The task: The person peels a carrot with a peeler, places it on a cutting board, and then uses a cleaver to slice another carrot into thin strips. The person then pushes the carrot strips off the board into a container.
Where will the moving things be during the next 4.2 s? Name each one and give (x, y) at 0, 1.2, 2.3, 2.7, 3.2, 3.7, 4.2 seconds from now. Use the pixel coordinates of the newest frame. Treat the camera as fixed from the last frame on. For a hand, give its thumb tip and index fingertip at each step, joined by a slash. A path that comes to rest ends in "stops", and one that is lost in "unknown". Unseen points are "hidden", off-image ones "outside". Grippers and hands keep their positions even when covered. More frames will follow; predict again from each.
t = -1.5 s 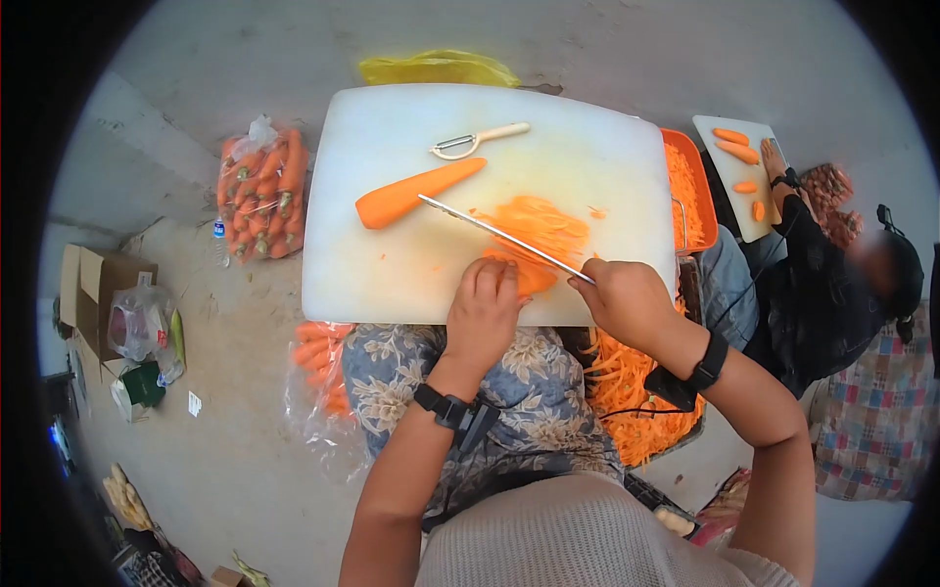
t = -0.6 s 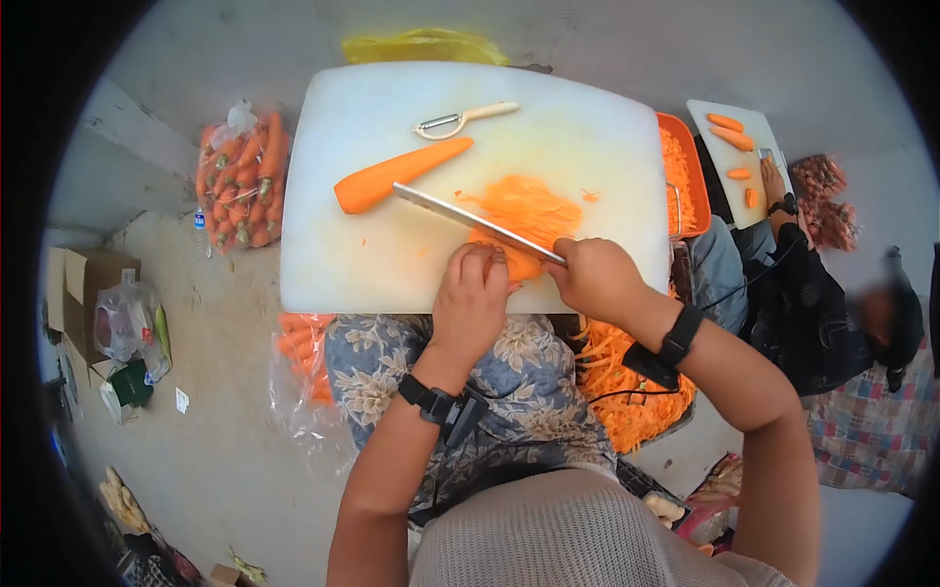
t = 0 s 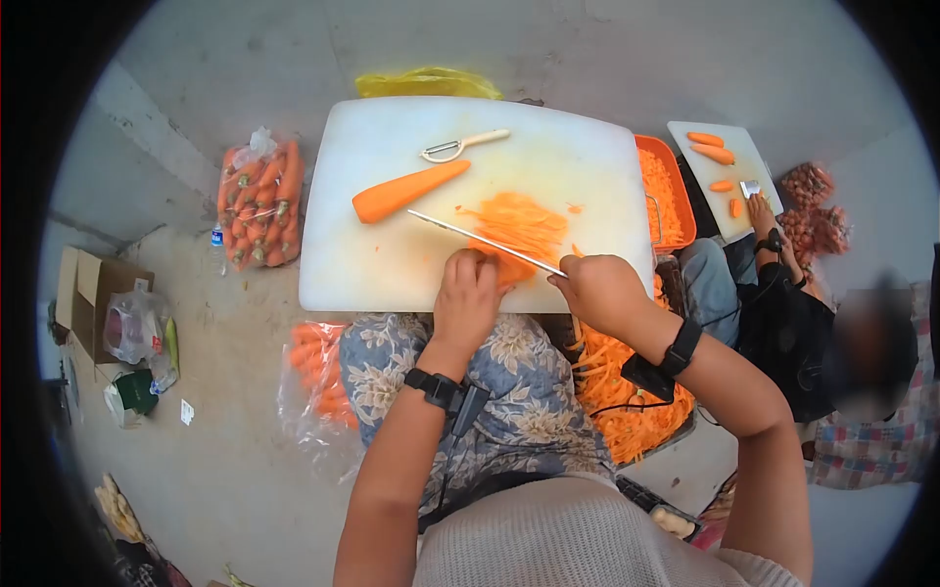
right hand: (553, 283)/(574, 282) (550, 283)/(570, 281) (556, 285)/(573, 288) (553, 285)/(571, 285) (529, 280)/(544, 282) (556, 295)/(578, 297) (569, 299)/(576, 295)

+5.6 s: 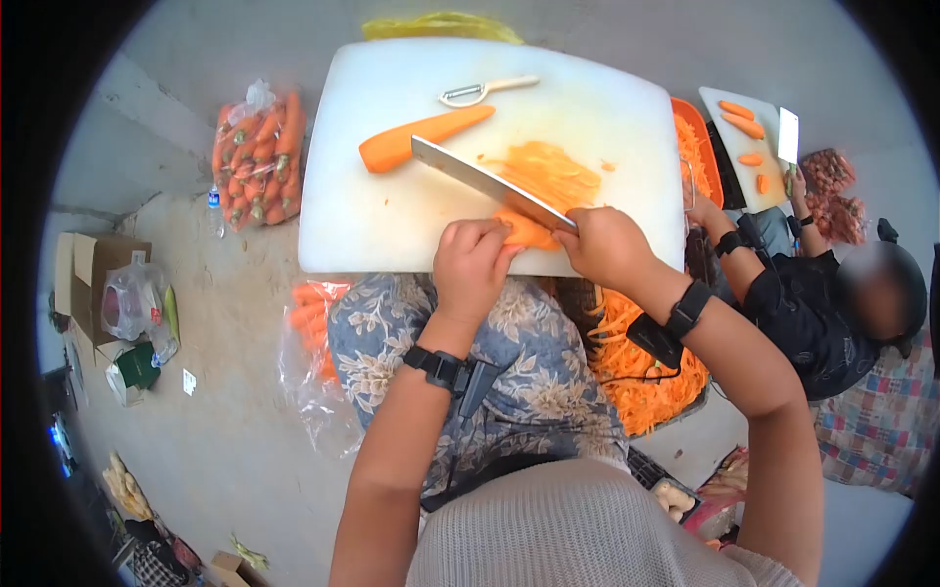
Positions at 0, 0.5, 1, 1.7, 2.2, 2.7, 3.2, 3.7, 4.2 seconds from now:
steel cleaver: (492, 182) (501, 204) (520, 213) (509, 203) (505, 206) (485, 184) (498, 198) (501, 193) (511, 211)
right hand: (557, 236)/(575, 238) (579, 252)/(604, 254) (597, 259)/(618, 262) (583, 256)/(608, 259) (583, 257)/(602, 258) (565, 236)/(576, 236) (581, 243)/(593, 245) (568, 245)/(585, 247) (592, 259)/(610, 259)

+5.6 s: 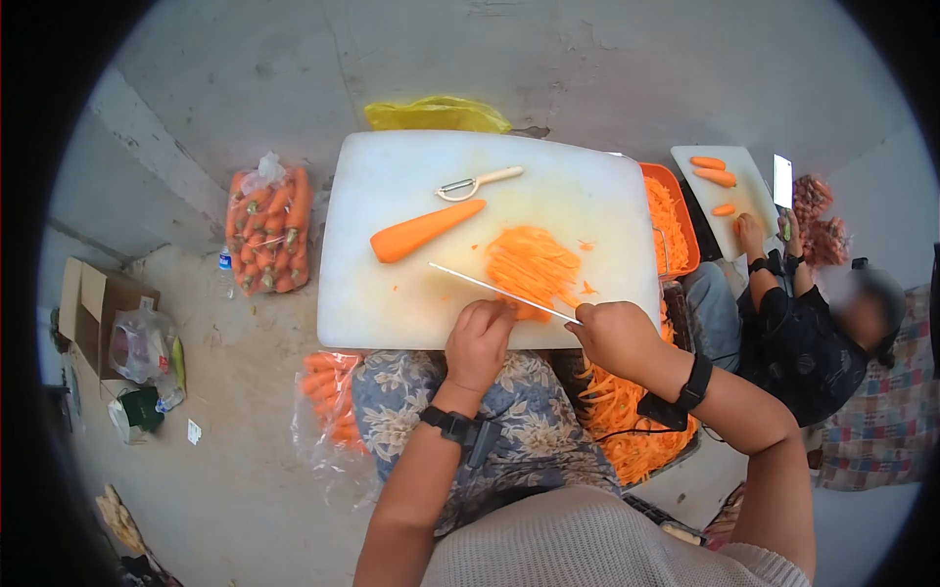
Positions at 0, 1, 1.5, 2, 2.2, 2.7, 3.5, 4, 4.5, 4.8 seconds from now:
steel cleaver: (502, 292) (498, 276) (500, 298) (479, 293) (481, 281) (476, 274) (498, 252) (496, 288) (500, 291) (494, 281)
right hand: (569, 331)/(590, 330) (560, 320)/(580, 322) (572, 336)/(591, 335) (575, 333)/(574, 328) (559, 326)/(565, 323) (544, 313)/(556, 313) (543, 308)/(555, 312) (564, 328)/(587, 330) (573, 329)/(589, 331) (551, 322)/(567, 322)

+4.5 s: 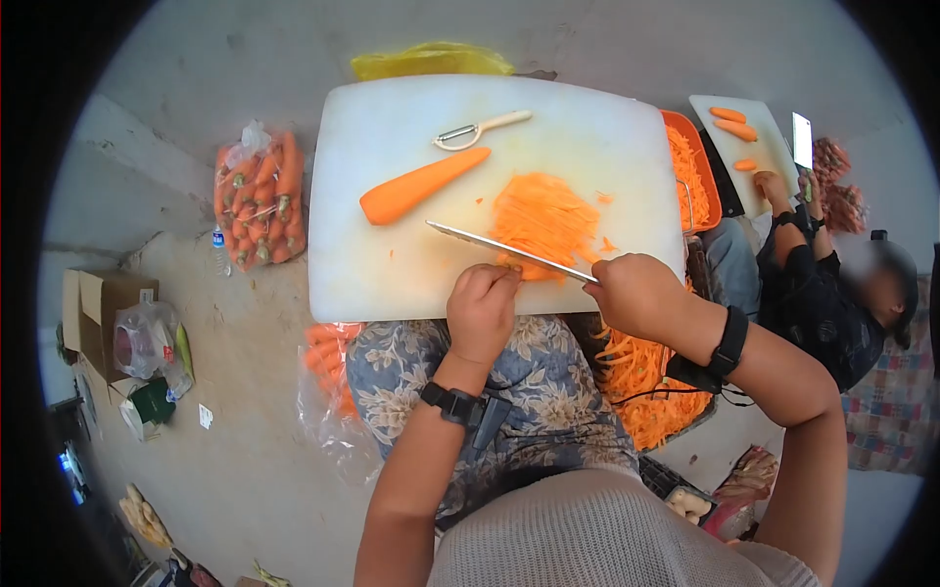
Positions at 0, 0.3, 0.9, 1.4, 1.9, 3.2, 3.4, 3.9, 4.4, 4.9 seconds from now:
steel cleaver: (507, 249) (500, 238) (504, 249) (487, 242) (500, 225) (505, 245) (506, 241) (497, 236) (498, 256) (479, 241)
right hand: (591, 293)/(609, 294) (566, 283)/(584, 283) (581, 293)/(604, 294) (565, 284)/(582, 284) (572, 285)/(595, 283) (578, 295)/(600, 293) (577, 292)/(595, 290) (567, 291)/(592, 294) (581, 302)/(595, 302) (561, 292)/(571, 291)

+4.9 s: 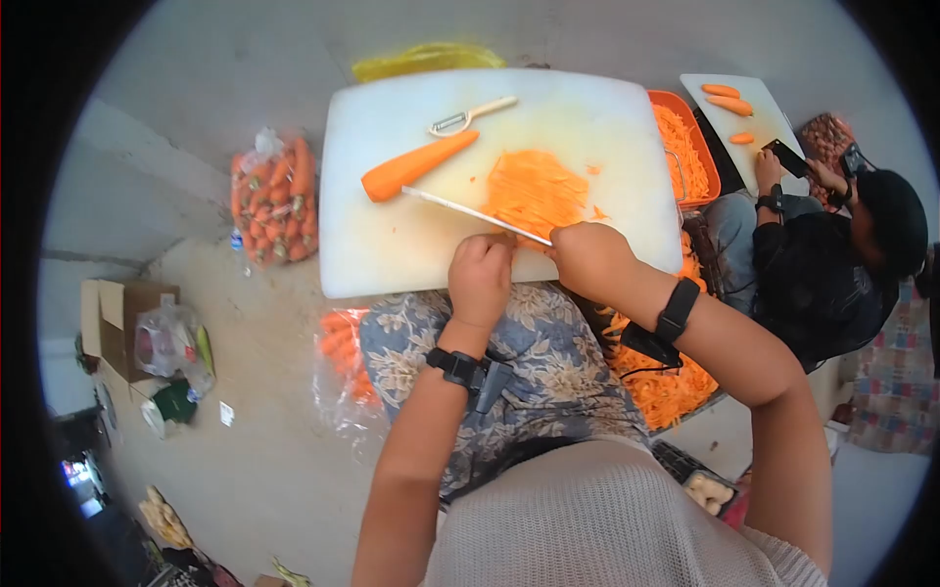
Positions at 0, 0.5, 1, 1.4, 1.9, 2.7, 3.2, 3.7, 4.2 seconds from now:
steel cleaver: (476, 214) (489, 203) (486, 214) (480, 206) (502, 169) (473, 231) (483, 212) (469, 220) (479, 220)
stack of flat carrot slices: (529, 242) (522, 234) (515, 256) stops
left hand: (509, 250)/(510, 247) (490, 256)/(477, 234) (511, 269)/(503, 252) (514, 262)/(507, 248) (514, 263)/(506, 248) (514, 265)/(512, 256) stops
right hand: (556, 257)/(566, 256) (556, 250)/(569, 250) (557, 258)/(574, 262) (545, 254)/(561, 256) (545, 240)/(561, 245) (548, 269)/(567, 266) (553, 258)/(577, 260) (541, 265)/(558, 266) (549, 262)/(572, 266)

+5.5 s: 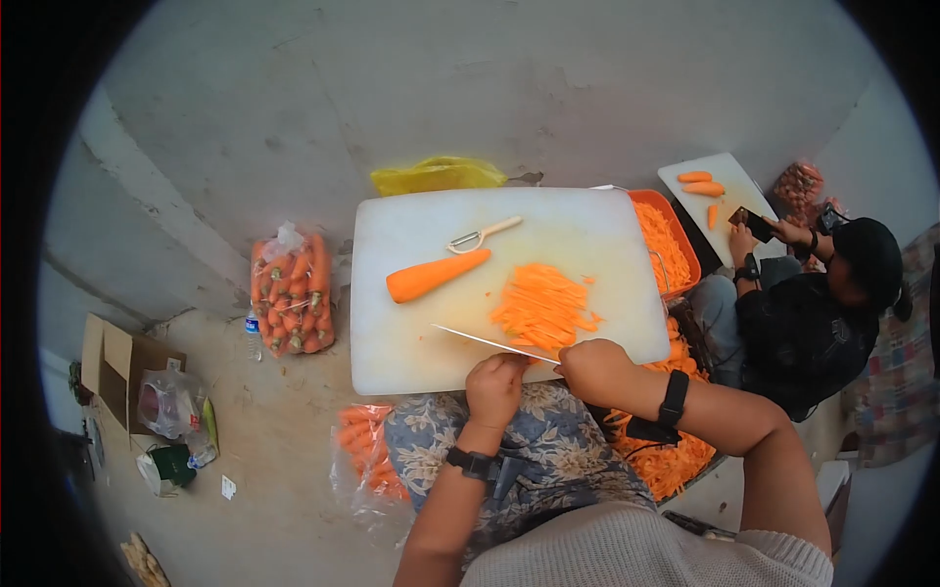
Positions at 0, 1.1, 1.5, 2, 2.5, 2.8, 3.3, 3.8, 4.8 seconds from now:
steel cleaver: (495, 343) (499, 342) (497, 329) (490, 336) (491, 323) (474, 328) (502, 310) (498, 344) (593, 260)
pile of thin carrot strips: (542, 305) (542, 305) (542, 305) (542, 305) (542, 305) (542, 305) (542, 305) (542, 305) (610, 249)
left hand: (523, 365)/(524, 359) (522, 366)/(522, 362) (518, 361)/(519, 355) (513, 360)/(512, 355) (511, 356)/(509, 353) (511, 356)/(506, 352) (507, 357)/(498, 343) (429, 349)/(421, 350) (436, 353)/(428, 352)
right hand: (561, 376)/(574, 375) (564, 377)/(576, 375) (557, 373)/(565, 371) (554, 378)/(554, 373) (552, 374)/(552, 372) (533, 373)/(543, 369) (555, 360)/(571, 362) (545, 379)/(563, 379) (617, 297)/(628, 308)

